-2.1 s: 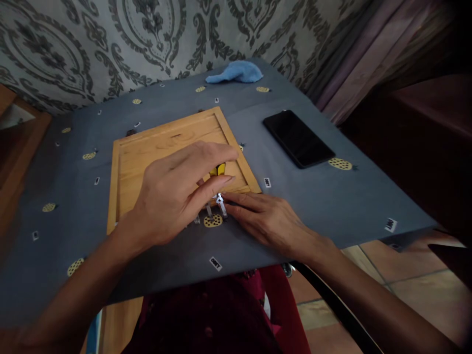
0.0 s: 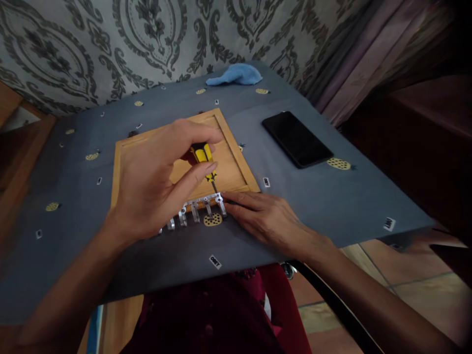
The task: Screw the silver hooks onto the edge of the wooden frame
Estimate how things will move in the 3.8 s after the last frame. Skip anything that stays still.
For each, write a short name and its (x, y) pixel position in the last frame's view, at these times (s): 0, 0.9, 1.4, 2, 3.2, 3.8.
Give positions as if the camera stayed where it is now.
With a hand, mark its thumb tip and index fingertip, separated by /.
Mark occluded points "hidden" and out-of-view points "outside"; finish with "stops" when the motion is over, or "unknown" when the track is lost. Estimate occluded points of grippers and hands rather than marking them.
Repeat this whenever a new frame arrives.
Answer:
yellow and black screwdriver: (207, 161) (217, 168) (216, 166) (216, 165) (217, 164) (193, 156)
left hand: (212, 161)/(231, 143) (222, 172)/(235, 154) (221, 169)/(240, 152) (224, 165)/(237, 149) (226, 165)/(237, 152) (201, 152)/(207, 132)

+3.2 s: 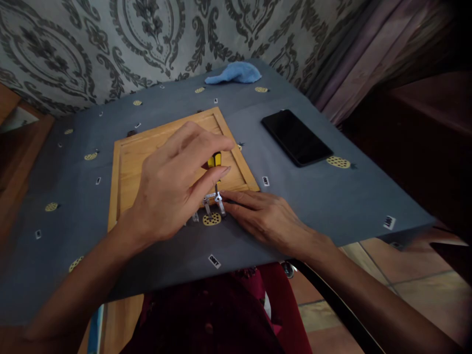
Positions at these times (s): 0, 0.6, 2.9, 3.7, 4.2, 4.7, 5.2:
yellow and black screwdriver: (215, 163) (191, 155) (187, 195) (187, 195) (187, 195) hidden hidden
left hand: (224, 164)/(235, 150) (199, 151)/(205, 131) (105, 155)/(98, 149) unknown

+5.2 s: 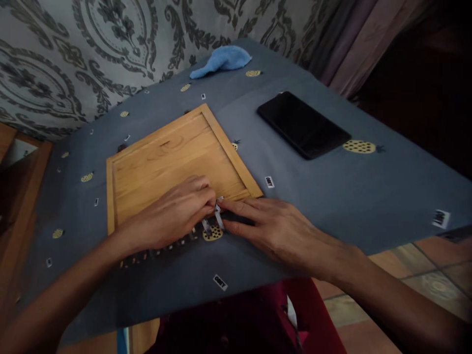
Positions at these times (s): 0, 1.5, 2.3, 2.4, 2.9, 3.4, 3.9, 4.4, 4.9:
yellow and black screwdriver: hidden (181, 205) (173, 217) (174, 215) (174, 216) (175, 213) (175, 208) (172, 208) (168, 203)
left hand: (215, 205)/(207, 215) (180, 208)/(179, 208) (172, 219)/(182, 215) (172, 219)/(182, 214) (168, 222)/(180, 216) (175, 218)/(175, 221) (178, 209)/(178, 202) (166, 205)/(167, 192) (161, 202)/(162, 190)

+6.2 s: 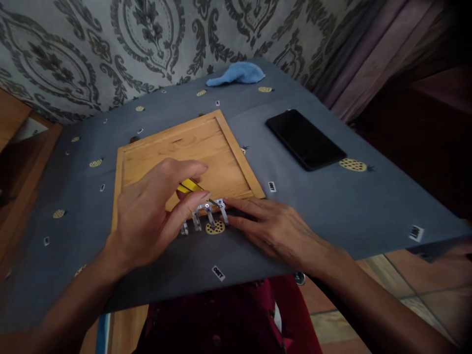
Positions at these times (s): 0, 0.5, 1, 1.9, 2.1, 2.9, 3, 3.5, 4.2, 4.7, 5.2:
yellow and black screwdriver: (195, 189) (194, 189) (201, 181) (203, 180) (204, 180) (182, 175) (182, 177) (188, 204) (167, 210) stops
left hand: (202, 190)/(208, 173) (205, 193)/(200, 169) (209, 188)/(212, 157) (207, 186)/(215, 156) (210, 188)/(217, 156) (183, 173)/(175, 165) (180, 177)/(176, 167) (179, 212)/(183, 209) (162, 211)/(155, 187) (228, 234)/(219, 194) (227, 224)/(221, 188)

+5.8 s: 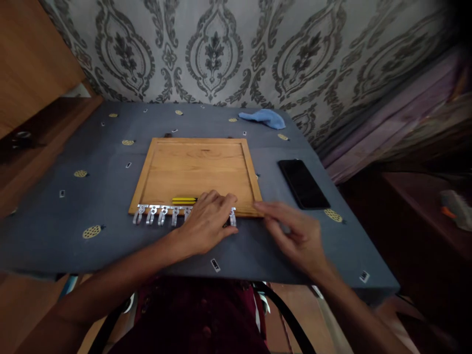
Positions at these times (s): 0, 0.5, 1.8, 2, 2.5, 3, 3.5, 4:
yellow and black screwdriver: (193, 201) (191, 200) (269, 195) (264, 193) (261, 196) (252, 192) (252, 191) (252, 196)
right hand: (264, 215)/(247, 206) (185, 198)/(182, 193) (263, 194)/(269, 184) (261, 192)/(265, 184) (250, 195)/(257, 192) (248, 197)/(241, 187) (251, 198)/(243, 176) (247, 202)/(243, 182)

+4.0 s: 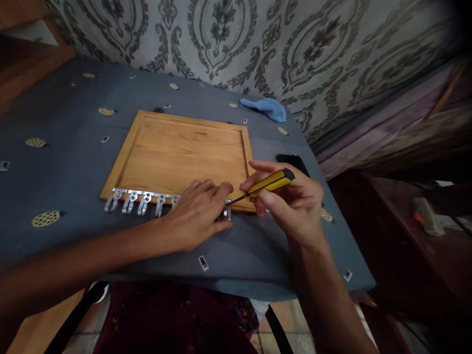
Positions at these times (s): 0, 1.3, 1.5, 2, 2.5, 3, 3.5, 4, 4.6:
yellow and black screwdriver: (263, 186) (255, 181) (244, 184) (275, 182) (270, 183) (261, 179) (260, 182) (261, 187) (263, 197)
right hand: (254, 194)/(252, 168) (243, 191)/(241, 186) (231, 195)/(231, 191) (258, 183)/(259, 180) (251, 188)/(255, 181) (250, 190)/(242, 162) (249, 192)/(248, 166) (259, 197)/(251, 168) (253, 210)/(244, 183)

